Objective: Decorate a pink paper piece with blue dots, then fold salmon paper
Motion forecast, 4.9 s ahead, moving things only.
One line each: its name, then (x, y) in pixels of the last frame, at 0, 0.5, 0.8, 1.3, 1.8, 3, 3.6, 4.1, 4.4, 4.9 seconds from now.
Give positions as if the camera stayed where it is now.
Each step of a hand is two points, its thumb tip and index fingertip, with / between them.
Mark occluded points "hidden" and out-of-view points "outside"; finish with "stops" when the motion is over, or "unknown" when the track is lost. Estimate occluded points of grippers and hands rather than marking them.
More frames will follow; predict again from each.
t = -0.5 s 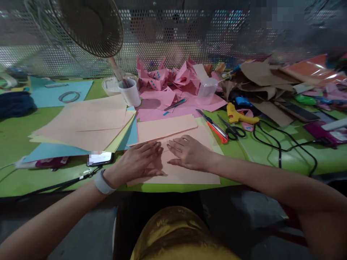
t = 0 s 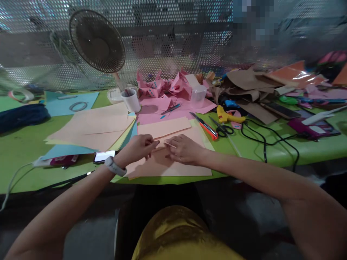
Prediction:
folded salmon paper: (162, 142) (163, 141) (164, 141) (160, 141) (160, 140) (165, 144) (170, 141) (172, 141) (173, 140) (173, 138)
left hand: (162, 144)/(154, 150) (171, 146)/(161, 156) (170, 147)/(157, 157) (158, 153)/(145, 161) (164, 151)/(150, 159) unknown
right hand: (168, 157)/(165, 146) (168, 157)/(164, 145) (168, 157)/(164, 145) (167, 152)/(166, 146) (162, 150)/(172, 150) (179, 147)/(176, 149) (181, 141)/(180, 141) (181, 139)/(181, 140) (180, 136)/(181, 139) (180, 135)/(182, 138)

